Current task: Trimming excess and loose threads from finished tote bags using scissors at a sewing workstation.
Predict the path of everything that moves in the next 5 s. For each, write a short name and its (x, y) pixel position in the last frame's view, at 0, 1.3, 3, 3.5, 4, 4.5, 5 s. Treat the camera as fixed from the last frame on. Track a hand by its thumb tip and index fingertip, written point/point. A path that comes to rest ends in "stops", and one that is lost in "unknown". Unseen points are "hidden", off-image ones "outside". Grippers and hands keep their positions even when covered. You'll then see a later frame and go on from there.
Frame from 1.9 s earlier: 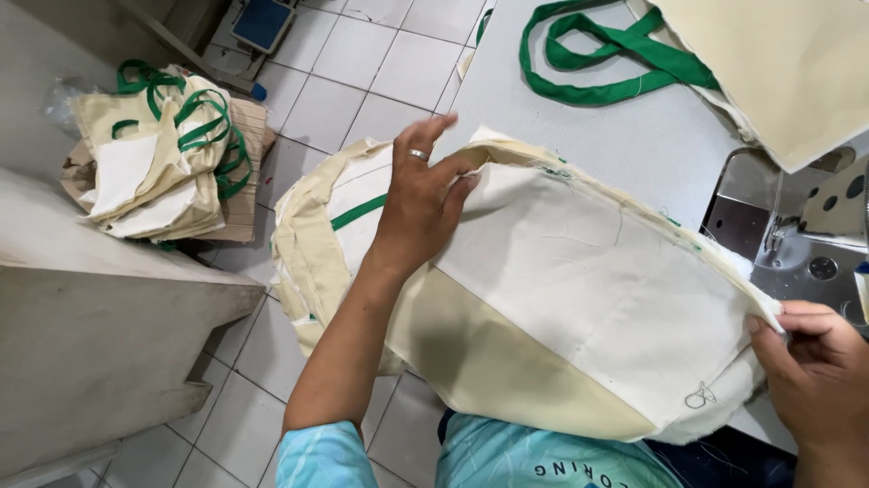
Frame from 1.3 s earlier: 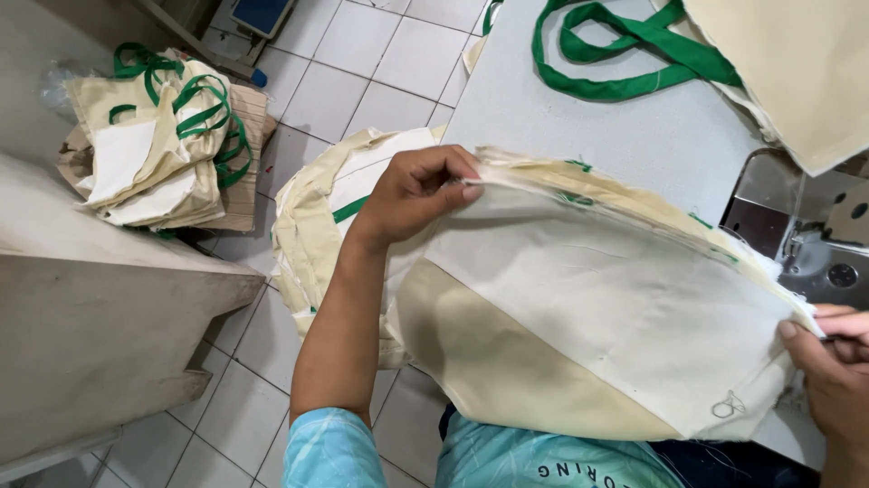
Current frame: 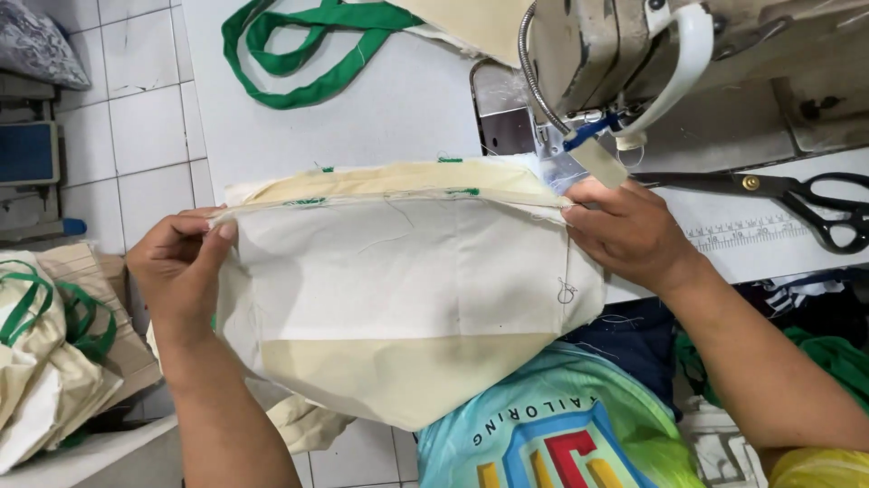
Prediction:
cream and white tote bag with green handles: (401, 285) (431, 289) (344, 366) (366, 352) (322, 330) (352, 290) (365, 289)
left hand: (229, 225)/(213, 233) (243, 268)/(205, 267) (211, 409)/(202, 410) (204, 435)/(180, 392) (67, 402)/(61, 406) (448, 170)/(457, 161) (371, 246)/(408, 237)
right hand: (570, 217)/(569, 216) (614, 230)/(602, 177) (281, 188)/(291, 164) unknown

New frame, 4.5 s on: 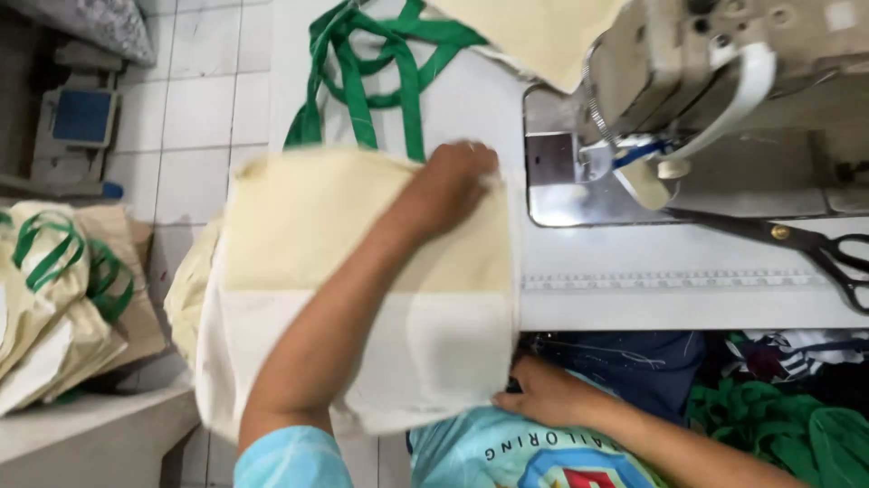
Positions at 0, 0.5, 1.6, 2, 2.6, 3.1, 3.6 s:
cream and white tote bag with green handles: (373, 285) (394, 279) (387, 278) (383, 277) (381, 287) (413, 270) (422, 262)
left hand: (480, 186)/(490, 179) (405, 241)/(442, 236) (488, 185)/(474, 202) (489, 185)/(475, 198) (482, 201)/(500, 206) (553, 252)/(566, 211) (557, 255)/(570, 211)
right hand: (493, 398)/(481, 376) (501, 297)/(503, 261) (501, 315)/(502, 264) (509, 309)/(507, 262) (508, 307)/(505, 267) (596, 241)/(590, 229) (601, 213)/(594, 196)

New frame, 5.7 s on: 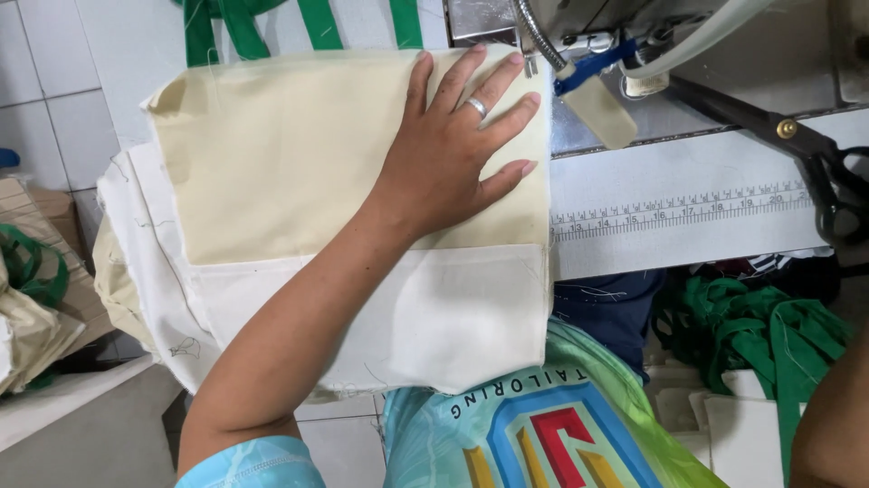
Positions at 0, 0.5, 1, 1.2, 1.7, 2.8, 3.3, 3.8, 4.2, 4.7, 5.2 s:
cream and white tote bag with green handles: (346, 224) (341, 227) (334, 241) (326, 221) (327, 219) (356, 207) (348, 177) (325, 171) (311, 215) (342, 197) (363, 192)
black tailor scissors: (787, 130) (729, 96) (740, 95) (745, 95) (755, 95) stops
left hand: (532, 160)/(534, 99) (525, 156)/(527, 101) (471, 291)/(419, 191) (422, 273)/(394, 173) (493, 298)/(471, 292) (546, 275)/(538, 270) (535, 209)/(526, 215) (497, 192)/(496, 173) (526, 301)/(474, 288) (453, 300)/(460, 292) (522, 267)/(543, 226)

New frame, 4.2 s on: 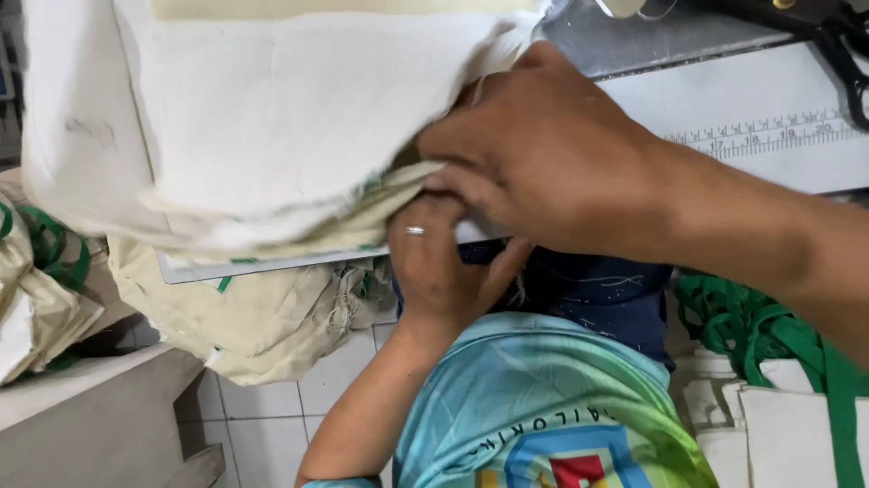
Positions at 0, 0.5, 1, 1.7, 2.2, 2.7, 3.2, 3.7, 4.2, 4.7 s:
cream and white tote bag with green handles: (278, 102) (321, 102) (345, 100) (325, 98) (328, 95) (329, 85) (321, 94) (326, 87) (325, 69) (316, 45)
left hand: (527, 228)/(466, 208) (449, 240)/(456, 229) (523, 193)/(546, 139) (535, 194)/(538, 185) (535, 192)/(539, 171) (530, 196)/(539, 154) (541, 135)/(554, 93) (540, 166)/(553, 155) (534, 135)/(545, 112) (527, 90)/(536, 74)
right hand: (442, 179)/(459, 195) (513, 208)/(507, 209) (542, 225)/(550, 251) (563, 214)/(546, 215) (592, 105)/(565, 73) (568, 44)/(547, 2) (538, 179)/(535, 192) (550, 215)/(538, 221) (552, 166)/(543, 178) (548, 120)/(540, 133)

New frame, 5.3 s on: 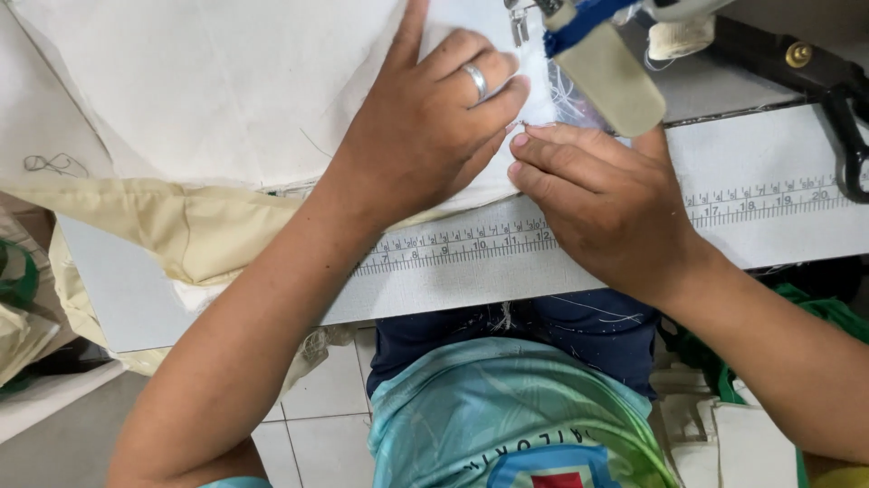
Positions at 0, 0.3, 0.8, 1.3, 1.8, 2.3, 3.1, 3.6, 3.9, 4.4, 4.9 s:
cream and white tote bag with green handles: (251, 95) (243, 91) (243, 86) (242, 76) (231, 69) (203, 86) (153, 125) (249, 209) (264, 212) (278, 218) (237, 230)
left hand: (508, 111)/(513, 88) (497, 127)/(509, 100) (486, 100)/(502, 64) (481, 74)/(499, 49) (468, 61)/(493, 40) (474, 50)/(425, 62) (397, 68)/(412, 105) (443, 107)/(431, 116) (509, 161)/(510, 143) (493, 100)/(463, 115) (468, 77)/(427, 106)
right hand: (530, 164)/(514, 175) (530, 164)/(515, 176) (536, 130)/(517, 148) (521, 119)/(515, 115) unknown

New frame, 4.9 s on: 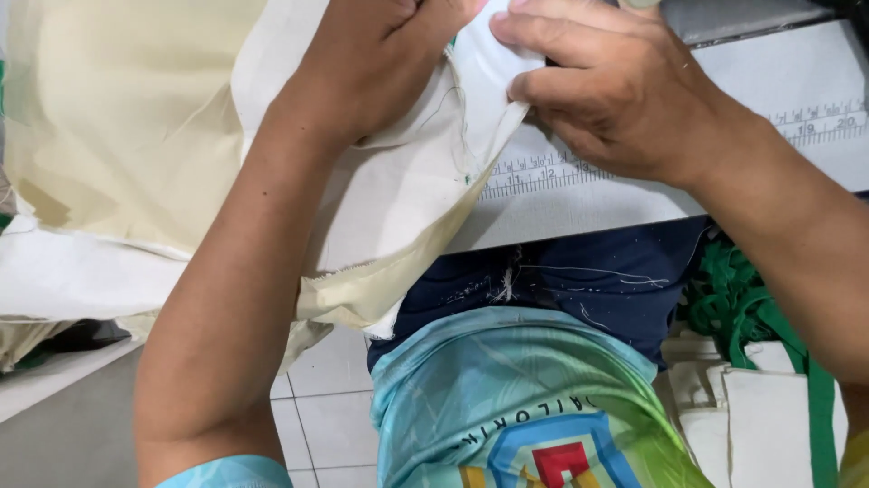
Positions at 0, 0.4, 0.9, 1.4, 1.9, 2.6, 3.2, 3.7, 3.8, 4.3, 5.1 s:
cream and white tote bag with green handles: (231, 156) (253, 154) (272, 149) (241, 151) (281, 135) (256, 125) (283, 132) (288, 119) (288, 114) (257, 97) (278, 117)
left hand: outside/(426, 14) (494, 55)/(490, 44) (516, 63)/(510, 52) (456, 136)/(433, 118) (543, 151)/(526, 155) (483, 58)/(482, 33) (520, 186)/(473, 197) (536, 168)/(521, 176) (539, 158)/(516, 165) (522, 75)/(520, 95) (446, 326)/(462, 283)
right hand: (526, 83)/(524, 93) (519, 77)/(539, 105) (524, 87)/(527, 106) (532, 229)/(522, 224) (536, 221)/(544, 255) (527, 266)/(497, 255) (527, 254)/(528, 265) (540, 238)/(530, 256) (537, 229)/(534, 251) (530, 181)/(541, 207) (499, 268)/(486, 264)

